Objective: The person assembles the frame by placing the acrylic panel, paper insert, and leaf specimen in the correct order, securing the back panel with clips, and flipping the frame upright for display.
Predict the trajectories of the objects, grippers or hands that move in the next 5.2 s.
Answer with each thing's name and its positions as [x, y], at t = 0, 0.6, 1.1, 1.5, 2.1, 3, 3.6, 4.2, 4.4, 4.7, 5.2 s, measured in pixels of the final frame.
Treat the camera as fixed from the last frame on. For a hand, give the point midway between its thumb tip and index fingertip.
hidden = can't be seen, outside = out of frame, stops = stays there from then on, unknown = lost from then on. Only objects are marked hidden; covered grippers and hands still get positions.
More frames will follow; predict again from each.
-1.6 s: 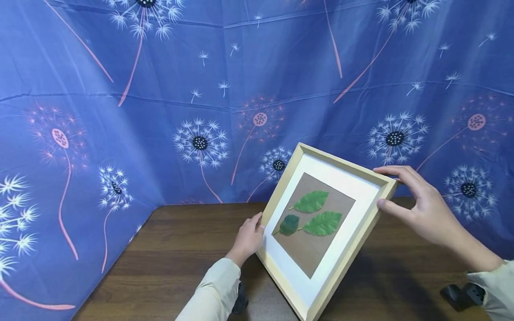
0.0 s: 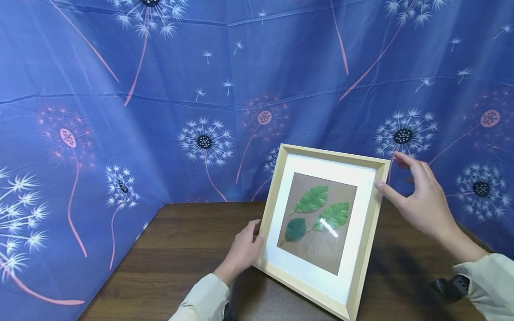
wooden picture frame with green leaves: [317, 223] [317, 222] [316, 220] [314, 216] [313, 215] [313, 213] [316, 209] [312, 203] stops
left hand: [266, 228] [269, 215] [269, 220] [269, 225] [269, 226] [269, 224] [274, 222] [272, 216] stops
right hand: [394, 168] [384, 208] [379, 201] [371, 195] [367, 193] [366, 219] [369, 214] [365, 208] stops

